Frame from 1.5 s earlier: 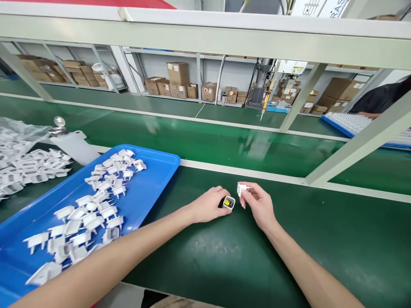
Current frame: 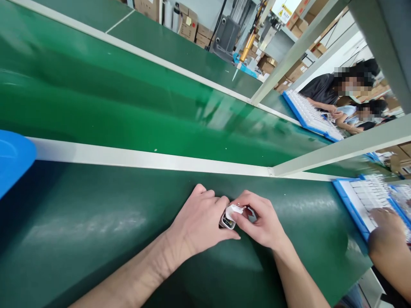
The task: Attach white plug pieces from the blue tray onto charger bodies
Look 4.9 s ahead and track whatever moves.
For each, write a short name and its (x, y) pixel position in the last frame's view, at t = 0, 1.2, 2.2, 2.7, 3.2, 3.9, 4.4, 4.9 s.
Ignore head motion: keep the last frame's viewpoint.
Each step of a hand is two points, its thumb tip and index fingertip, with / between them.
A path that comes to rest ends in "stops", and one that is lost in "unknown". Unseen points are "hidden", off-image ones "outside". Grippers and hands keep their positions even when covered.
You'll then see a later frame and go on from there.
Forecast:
white charger body: (227, 221) (226, 214) (296, 203) stops
white two-pin plug piece: (235, 210) (234, 212) (307, 203) stops
white two-pin plug piece: hidden hidden hidden hidden hidden outside outside (201, 254)
left hand: (239, 237)/(224, 216) (237, 225)/(222, 213) (231, 236)/(221, 214) (203, 194)/(199, 183) (57, 128)/(42, 108) unknown
right hand: (233, 214)/(235, 212) (231, 219)/(228, 218) unknown

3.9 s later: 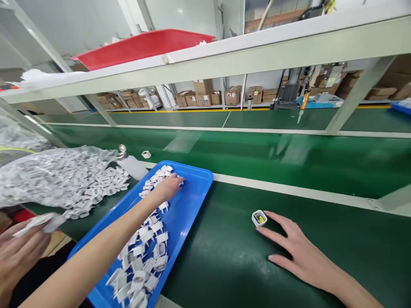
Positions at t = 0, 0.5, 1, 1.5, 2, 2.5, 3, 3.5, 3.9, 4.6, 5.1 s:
white charger body: (259, 218) (259, 218) (259, 218) (311, 208) (306, 208) (305, 209) (305, 208) (305, 208) (302, 209) stops
white two-pin plug piece: (180, 181) (221, 191) (282, 220) (333, 199) (320, 203) (316, 207) (320, 205) (319, 206) (312, 209) stops
left hand: (179, 183)/(182, 180) (223, 195)/(220, 196) (255, 229)/(257, 213) (311, 217)/(306, 210) (312, 218)/(306, 214) stops
right hand: (274, 251)/(262, 229) (274, 250)/(263, 227) (287, 231)/(282, 222) (327, 196)/(331, 187) (319, 210)/(318, 191) (315, 212)/(312, 201) (322, 208)/(320, 202) (316, 213)/(318, 204) (312, 212)/(312, 207) stops

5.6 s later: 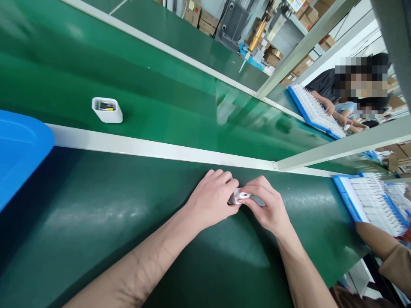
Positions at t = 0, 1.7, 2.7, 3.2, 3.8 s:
white charger body: (107, 110) (232, 235) (221, 221) (237, 209) (236, 203)
white two-pin plug piece: hidden hidden (213, 223) (253, 186) (245, 202)
left hand: (236, 200)/(232, 196) (236, 218)/(235, 207) (239, 215)/(233, 207) (237, 216)/(232, 206) (239, 210)/(227, 205)

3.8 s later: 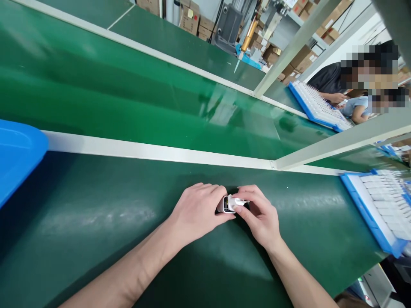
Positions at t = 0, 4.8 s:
white charger body: (225, 204) outside
white two-pin plug piece: (236, 203) (79, 278)
right hand: (236, 205)/(233, 199) (92, 279)/(64, 282)

